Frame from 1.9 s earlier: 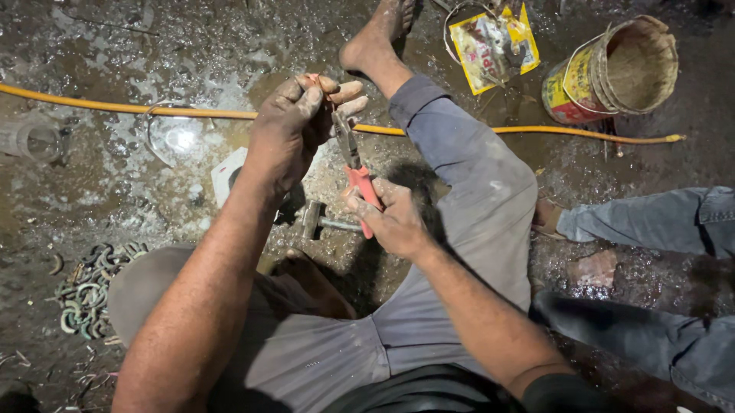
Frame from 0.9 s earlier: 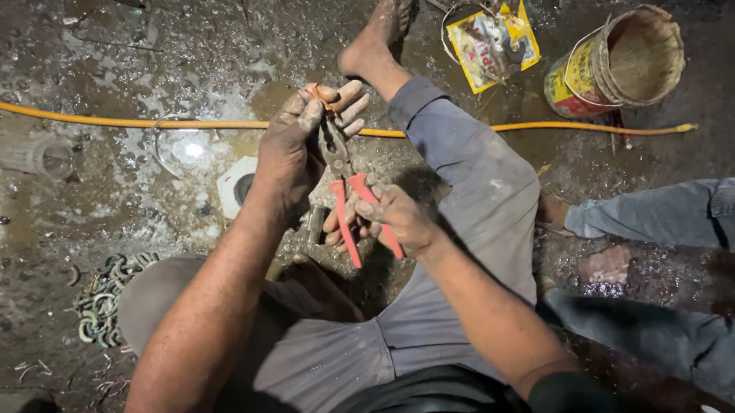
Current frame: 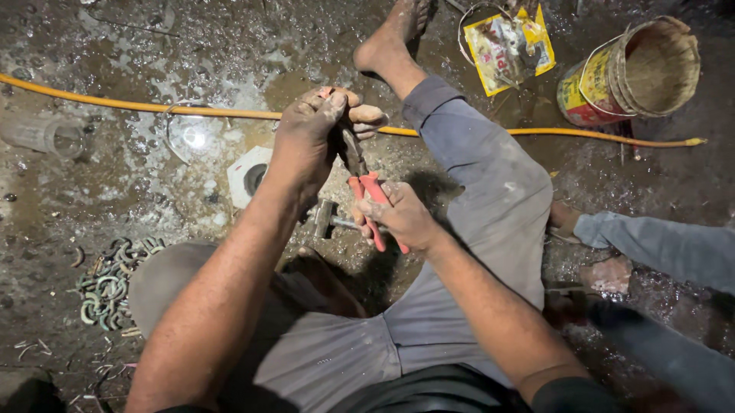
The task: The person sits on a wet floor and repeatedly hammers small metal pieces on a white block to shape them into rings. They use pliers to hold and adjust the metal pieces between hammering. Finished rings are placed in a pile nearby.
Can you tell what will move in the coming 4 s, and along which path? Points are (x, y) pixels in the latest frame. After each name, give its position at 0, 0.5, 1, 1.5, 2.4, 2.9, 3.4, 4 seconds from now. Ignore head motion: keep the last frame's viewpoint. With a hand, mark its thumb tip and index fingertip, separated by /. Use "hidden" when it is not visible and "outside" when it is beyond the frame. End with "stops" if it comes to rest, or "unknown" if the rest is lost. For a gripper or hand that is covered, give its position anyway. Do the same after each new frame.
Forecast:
red-handled pliers: (362, 180) (366, 174) (370, 179) (372, 174) (351, 193) (359, 178) stops
small copper wire piece: (326, 93) (327, 90) (335, 103) (338, 94) (291, 77) (331, 101) (345, 91) (350, 97)
left hand: (340, 97)/(354, 98) (338, 93)/(351, 94) (312, 82)/(341, 89) (344, 99)/(353, 103) (280, 51)/(303, 64) (314, 78)/(337, 84) (348, 99)/(353, 102) (353, 108)/(352, 108)
right hand: (362, 204)/(357, 207) (361, 196)/(364, 185) (370, 205)/(359, 194) (367, 201)/(370, 208) (348, 208)/(347, 220) (353, 203)/(345, 197) (355, 196)/(348, 202) (363, 193)/(353, 206)

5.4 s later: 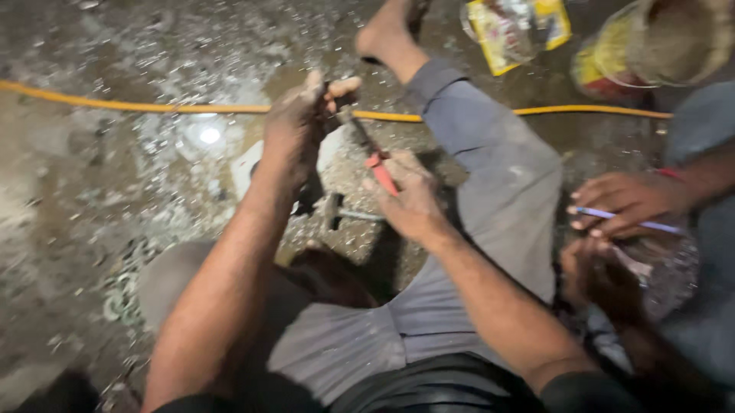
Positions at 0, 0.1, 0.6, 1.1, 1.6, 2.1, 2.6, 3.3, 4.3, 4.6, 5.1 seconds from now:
red-handled pliers: (373, 159) (362, 159) (364, 160) (358, 179) (355, 176) (356, 181) (351, 180) (357, 173) (370, 155) (365, 156) (350, 164)
small copper wire piece: (330, 99) (322, 104) (334, 105) (311, 127) (314, 128) (314, 128) (311, 122) (322, 118) (337, 91) (332, 91) (308, 95)
left hand: (310, 72)/(327, 91) (310, 77)/(326, 90) (316, 85)/(333, 96) (314, 113)/(314, 90) (308, 110)/(308, 104) (312, 105)/(315, 88) (331, 103)/(312, 113) (331, 131)/(349, 115) (362, 138)/(367, 125) (352, 129)/(355, 109) (306, 115)/(301, 101)
right hand: (364, 183)/(368, 165) (363, 181)/(367, 161) (361, 184)/(363, 169) (356, 204)/(358, 183) (354, 205)/(357, 192) (353, 208)/(357, 196) (348, 206)/(357, 201) (354, 198)/(357, 187) (369, 165)/(370, 157) (372, 168)/(371, 158) (370, 184)/(368, 177)

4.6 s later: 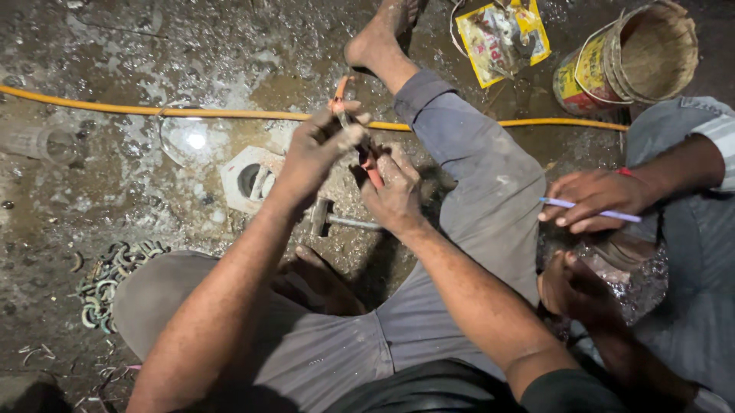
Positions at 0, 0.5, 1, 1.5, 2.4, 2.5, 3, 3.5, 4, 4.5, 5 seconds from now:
red-handled pliers: (367, 161) (349, 169) (349, 190) (353, 186) (350, 194) stops
small metal-handled hammer: (332, 219) (332, 219) (332, 219) (332, 219) (305, 174) (297, 177) (297, 179) (293, 172) (298, 165) stops
small copper wire piece: (339, 95) (314, 98) (275, 165) (282, 172) (283, 178) (283, 178) (281, 177) (283, 175) stops
left hand: (357, 133)/(360, 114) (312, 118)/(307, 103) (268, 165)/(267, 156) (279, 182)/(271, 172) (280, 181)/(276, 175) (281, 182)/(278, 175) (281, 182)/(278, 176) (282, 182)/(283, 181) (278, 183)/(281, 182) (286, 182)/(282, 183) (281, 180)/(282, 184)
right hand: (374, 172)/(373, 163) (369, 189)/(368, 181) (353, 216)/(348, 207) (355, 216)/(355, 205) (309, 199)/(320, 197) (303, 195)/(316, 189) (300, 193)/(315, 188) (300, 192)/(310, 184) (298, 185)/(313, 188) stops

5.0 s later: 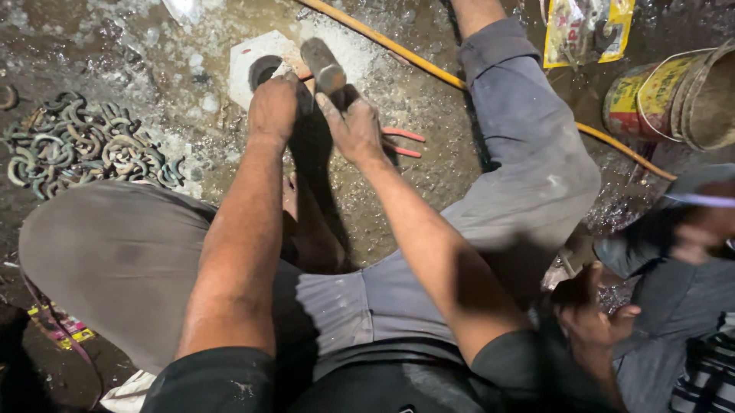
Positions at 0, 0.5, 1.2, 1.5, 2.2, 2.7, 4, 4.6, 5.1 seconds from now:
small metal-handled hammer: (325, 71) (330, 72) (328, 64) (329, 86) (326, 85) (327, 79) (323, 91) (327, 77) (331, 103)
right hand: (321, 100)/(333, 102) (322, 101)/(333, 107) (325, 101)/(338, 110) (321, 111)/(338, 120) (320, 113)/(331, 114) (323, 110)/(339, 124) (318, 119)/(336, 124) (320, 104)/(337, 108) (324, 129)/(337, 132)

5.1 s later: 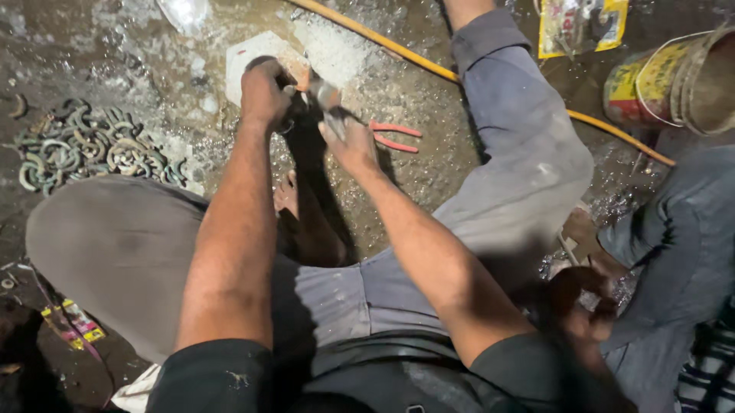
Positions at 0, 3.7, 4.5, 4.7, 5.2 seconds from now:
small metal-handled hammer: (327, 101) (357, 178) stops
small copper wire piece: (301, 84) hidden hidden outside outside
left hand: (289, 88)/(286, 81) (217, 65)/(213, 60) (145, 9)/outside outside (333, 11)/outside
right hand: (321, 127)/(334, 130) (267, 52)/(283, 41) (257, 88)/(267, 67) (270, 112)/(270, 93) (393, 158)/(395, 146)

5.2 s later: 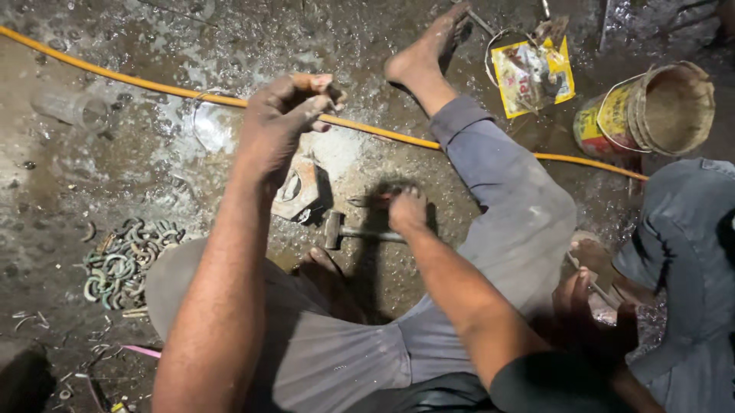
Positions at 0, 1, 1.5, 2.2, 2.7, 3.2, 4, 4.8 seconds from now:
red-handled pliers: (385, 198) (389, 156) (381, 151) (391, 149) (386, 157) (374, 151) (329, 213) (375, 162)
small copper wire piece: (318, 84) (350, 100) (349, 102) (351, 104) (349, 115) (352, 80) hidden (329, 87)
left hand: (321, 100)/(325, 88) (346, 110)/(350, 95) (351, 111)/(339, 103) (355, 121)/(349, 109) (341, 123)/(347, 115) (349, 88)/(365, 85) (218, 37)/(233, 43) (346, 97)/(344, 104)
right hand: (398, 211)/(399, 200) (384, 185)/(383, 190) (382, 183)/(387, 167) (398, 180)/(409, 165) (398, 185)/(403, 164) (375, 180)/(368, 189) (329, 238)/(328, 249) (363, 191)/(364, 193)

